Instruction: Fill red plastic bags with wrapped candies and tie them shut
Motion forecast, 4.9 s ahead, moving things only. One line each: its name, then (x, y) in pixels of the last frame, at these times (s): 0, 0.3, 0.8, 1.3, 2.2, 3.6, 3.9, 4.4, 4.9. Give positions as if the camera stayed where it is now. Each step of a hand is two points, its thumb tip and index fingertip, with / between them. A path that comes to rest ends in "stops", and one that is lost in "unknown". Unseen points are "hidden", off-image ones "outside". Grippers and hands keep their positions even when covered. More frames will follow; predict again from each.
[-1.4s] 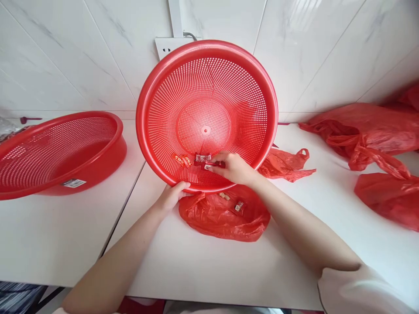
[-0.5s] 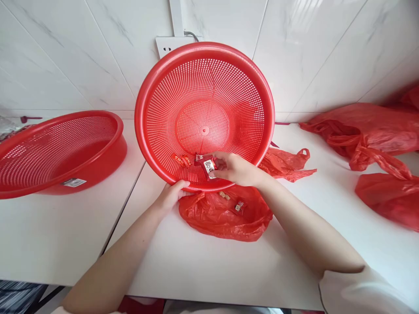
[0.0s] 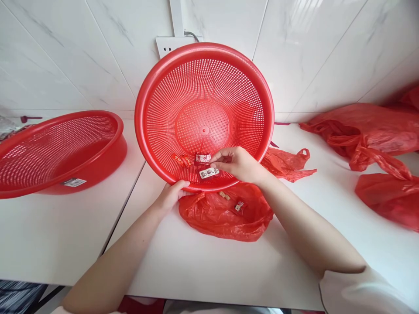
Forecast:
red candy with rectangular white label: (209, 173) (209, 173) (219, 192) (220, 202) stops
red candy with round white label: hidden hidden (221, 162) (216, 167) (211, 171) (219, 181) (231, 207) stops
red and white candy packet: (203, 158) (203, 158) (203, 158) (203, 158) (203, 158) (203, 158) (203, 161) (210, 175) (215, 160)
right hand: (213, 166)/(209, 165) (213, 165)/(210, 165) (220, 174)/(217, 178) (219, 172)/(213, 168) (216, 168)/(214, 167) (217, 169)/(220, 176) (211, 167)/(207, 162) (205, 182)/(204, 174) (212, 156)/(207, 160)

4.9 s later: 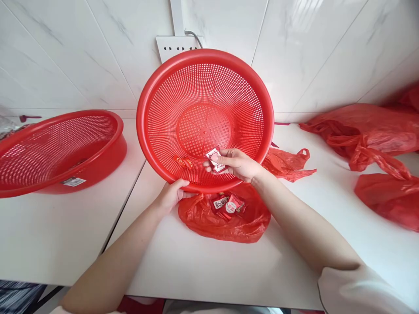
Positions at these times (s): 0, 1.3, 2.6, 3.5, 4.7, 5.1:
red plastic colander: (205, 122) (205, 123) (213, 122) stops
red and white candy packet: (215, 160) (220, 180) (221, 217) stops
small red and gold candy: (189, 163) (189, 163) (205, 178) stops
left hand: (191, 182)/(198, 173) (191, 182)/(199, 175) (197, 186)/(203, 180) (197, 188)/(202, 179) (199, 188)/(204, 177) (198, 188)/(205, 182)
right hand: (212, 156)/(207, 159) (214, 178)/(211, 176) (208, 184)/(201, 175) (209, 181)/(197, 177) (203, 179)/(195, 176) (206, 178)/(201, 174)

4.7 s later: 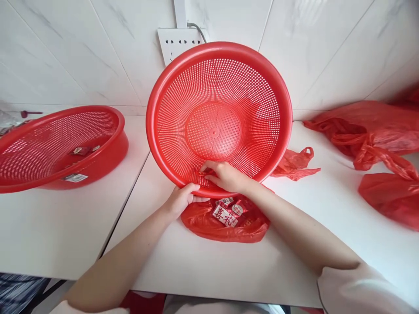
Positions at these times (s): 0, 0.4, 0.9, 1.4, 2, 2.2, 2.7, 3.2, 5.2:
red plastic colander: (218, 121) (220, 120) (221, 120) (222, 120) (211, 129) (206, 131) outside hidden outside
red plastic colander: (63, 148) (63, 148) (63, 148) (63, 148) (63, 148) (63, 148) (63, 148) (73, 137) (189, 127)
small red and gold candy: (204, 175) (205, 174) (206, 173) (206, 174) (234, 225) stops
left hand: (201, 185)/(206, 175) (201, 185)/(207, 179) (200, 185)/(206, 177) (201, 186)/(206, 179) (191, 179)/(198, 175) (174, 170)/(181, 165) unknown
right hand: (205, 176)/(198, 173) (208, 175)/(204, 171) (210, 176)/(203, 171) (211, 174)/(204, 173) (242, 182)/(231, 182) (252, 161)/(243, 155) (287, 124)/(312, 94) (363, 94)/outside (111, 165)/(97, 142)

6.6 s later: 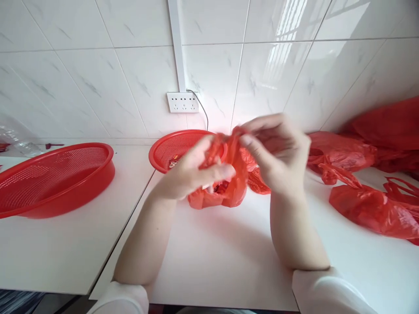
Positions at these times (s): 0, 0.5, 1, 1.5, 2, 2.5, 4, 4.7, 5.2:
red plastic bag: (219, 179) (211, 197) (206, 182) (208, 186) (216, 176) (226, 194) hidden hidden hidden
red plastic bag: (259, 181) (259, 181) (259, 181) (259, 181) (259, 181) (259, 181) (259, 181) (202, 182) (215, 180)
left hand: (234, 168)/(233, 151) (218, 149)/(223, 169) (212, 169)/(217, 164) (207, 157)/(212, 157) (181, 162)/(163, 173) (188, 183)/(185, 189) (194, 198)/(191, 207) (202, 199)/(207, 201) (193, 198)/(195, 195)
right hand: (247, 136)/(243, 136) (228, 157)/(215, 151) (224, 179)/(218, 182) (223, 148)/(217, 147) (252, 153)/(253, 159) (260, 163)/(258, 153) (273, 170)/(267, 163) (223, 167)/(218, 170) (248, 164)/(246, 167)

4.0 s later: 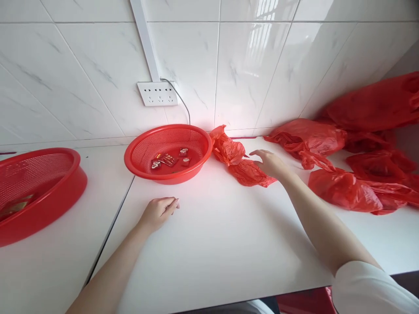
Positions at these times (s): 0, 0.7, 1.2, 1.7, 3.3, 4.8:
red plastic bag: (251, 173) (183, 187) (197, 183) (204, 208) (212, 222) (196, 210)
left hand: (178, 202)/(177, 211) (186, 204)/(193, 204) (177, 203)/(179, 199) (188, 213)/(203, 198) (176, 245)/(188, 229) (184, 221)/(188, 199)
right hand: (257, 163)/(251, 157) (204, 170)/(200, 172) (230, 164)/(229, 166) (226, 189)/(220, 192) unknown

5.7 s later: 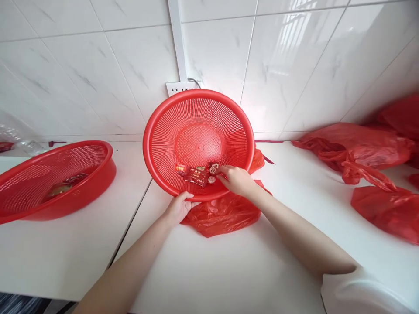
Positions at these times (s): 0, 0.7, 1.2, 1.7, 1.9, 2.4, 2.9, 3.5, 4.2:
red plastic colander: (199, 145) (201, 143) (201, 143) (195, 145) (198, 143) (203, 141) stops
red candy with round white label: (211, 179) (209, 185) (215, 183) (220, 208) stops
red and white candy packet: (196, 177) (196, 177) (196, 177) (196, 177) (196, 177) (208, 189) (218, 173) stops
right hand: (219, 176)/(219, 174) (213, 203)/(204, 183) (214, 185)/(206, 178) (228, 206)/(218, 201) (221, 189)/(213, 190) (204, 196)/(199, 186) (217, 170)/(215, 169) (220, 165)/(216, 178) (210, 181)/(210, 183)

